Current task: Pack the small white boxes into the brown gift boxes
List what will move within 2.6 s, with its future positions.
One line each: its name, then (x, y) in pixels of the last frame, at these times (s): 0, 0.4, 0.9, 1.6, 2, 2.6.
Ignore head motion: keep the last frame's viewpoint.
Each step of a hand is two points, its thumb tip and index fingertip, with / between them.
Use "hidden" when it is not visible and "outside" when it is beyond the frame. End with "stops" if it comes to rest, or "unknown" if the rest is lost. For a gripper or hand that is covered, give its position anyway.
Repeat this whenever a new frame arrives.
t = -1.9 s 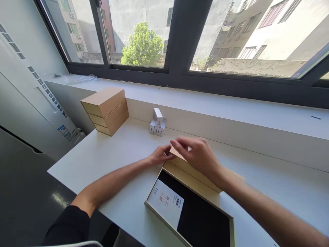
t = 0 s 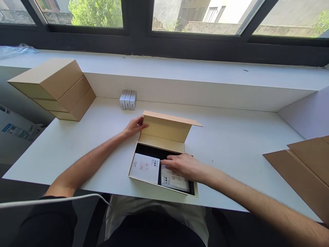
small white box: (133, 100) (133, 100) (133, 100) (132, 100) (142, 91) (174, 173)
right hand: (170, 166)/(163, 166) (171, 167)/(166, 170) (165, 173)/(166, 175) (128, 100)/(133, 95) (141, 89)/(143, 88) (191, 205)/(179, 189)

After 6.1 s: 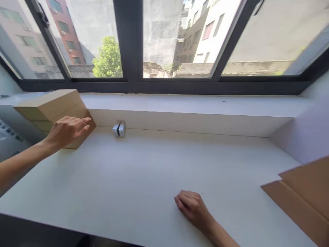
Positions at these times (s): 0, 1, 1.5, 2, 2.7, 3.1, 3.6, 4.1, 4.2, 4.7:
brown gift box with hinged lid: hidden outside hidden hidden (155, 188) (150, 187) (149, 197) (148, 217) (148, 214) (152, 193)
left hand: (87, 126)/(92, 120) (132, 159)/(135, 158) (133, 155)/(135, 155) (132, 152)/(134, 151) (126, 162)/(123, 168) (116, 186)/(119, 179) (117, 196)/(113, 191) (110, 193)/(119, 190) (109, 186)/(119, 182) (113, 154)/(110, 139)
right hand: (177, 196)/(182, 210) outside unknown

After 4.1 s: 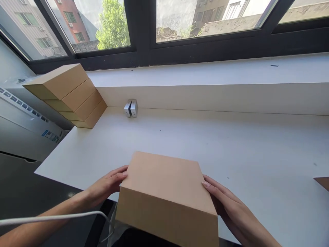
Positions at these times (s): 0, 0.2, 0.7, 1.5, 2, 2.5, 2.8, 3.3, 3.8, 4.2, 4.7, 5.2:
brown gift box with hinged lid: (167, 196) (167, 194) (171, 175) (179, 166) (177, 161) (181, 173) (180, 177) (176, 173) stops
small white box: (134, 108) (134, 108) (134, 108) (134, 108) (134, 105) (153, 121) (174, 145) (161, 114) (168, 125) (178, 127) (184, 137) (178, 123)
left hand: (128, 173)/(137, 170) (126, 166)/(136, 162) (127, 136)/(124, 120) (150, 127)/(149, 127) (152, 127)/(150, 127) (150, 128)/(150, 128) (148, 130)/(148, 130) (169, 124)/(169, 119) (173, 134)/(172, 128) (172, 136)/(173, 130) (170, 137)/(172, 137) (172, 128)/(172, 119)
right hand: (202, 178)/(191, 179) (202, 176)/(189, 173) (223, 161)/(199, 152) (181, 117)/(180, 112) (138, 107)/(132, 107) (158, 111)/(161, 111) (183, 132)/(182, 128) (170, 119)/(169, 115) (176, 129)/(169, 114) (188, 109)/(179, 111) (187, 104)/(182, 114) (182, 124)/(178, 127)

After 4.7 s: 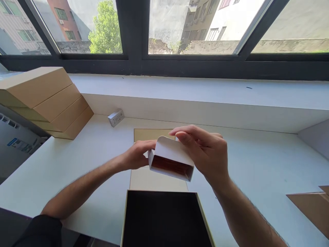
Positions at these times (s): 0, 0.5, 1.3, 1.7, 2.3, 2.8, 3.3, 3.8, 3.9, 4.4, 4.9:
small white box: (171, 161) (166, 142) (156, 130) (156, 130) (157, 129) (155, 129) (160, 153) (159, 155) (158, 154) (159, 140) (159, 146)
left hand: (158, 157)/(159, 158) (159, 148)/(159, 138) (144, 131)/(152, 126) (142, 131)/(152, 128) (142, 129)/(151, 126) (147, 133)/(148, 126) (149, 152)/(154, 147) (148, 155)/(153, 151) (147, 153)/(152, 150) (149, 149)/(150, 135) (146, 148)/(151, 140)
right hand: (176, 130)/(170, 138) (170, 155)/(165, 159) (154, 146)/(147, 137) (159, 137)/(156, 135) (167, 131)/(159, 129) (180, 134)/(171, 136) (176, 164)/(173, 167) (174, 171)/(166, 173) (173, 172)/(166, 171) (174, 154)/(168, 144) (170, 159)/(165, 155)

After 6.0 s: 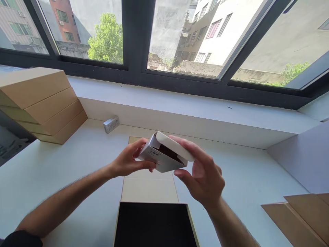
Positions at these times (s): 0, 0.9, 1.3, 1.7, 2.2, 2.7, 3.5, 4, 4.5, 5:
small white box: (163, 154) (157, 160) (161, 159) (159, 158) (168, 174) (156, 236) (125, 243) stops
small white box: (111, 124) (111, 124) (111, 124) (111, 124) (111, 124) (111, 124) (132, 143) (160, 168) (163, 189) (167, 203)
left hand: (156, 168)/(154, 150) (161, 172)/(155, 154) (159, 171)/(150, 154) (159, 171)/(149, 154) (147, 142)/(149, 137) (138, 149)/(140, 143) unknown
right hand: (174, 169)/(185, 142) (174, 161)/(165, 153) (185, 171)/(187, 155) (171, 168)/(178, 153) (178, 160)/(180, 154) (168, 223)/(173, 234) outside outside (178, 232)/(176, 230) (180, 219)/(180, 198)

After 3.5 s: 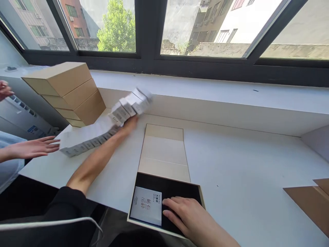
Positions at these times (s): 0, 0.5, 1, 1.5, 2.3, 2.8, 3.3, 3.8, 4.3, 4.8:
small white box: (150, 127) (179, 147) (182, 164) (186, 177) (178, 192) (179, 184) (173, 203) (143, 205) stops
small white box: hidden (220, 133) (220, 133) (220, 133) (220, 133) (220, 133) (220, 133) (220, 133) (220, 133) (214, 129)
right hand: (166, 212)/(166, 215) (173, 208)/(176, 218) (197, 197)/(195, 196) (198, 187)/(199, 170) (195, 198)/(188, 189) (196, 201)/(190, 179) (181, 217)/(182, 199) (163, 241)/(152, 199) (239, 144)/(241, 143) (217, 132)/(224, 131)

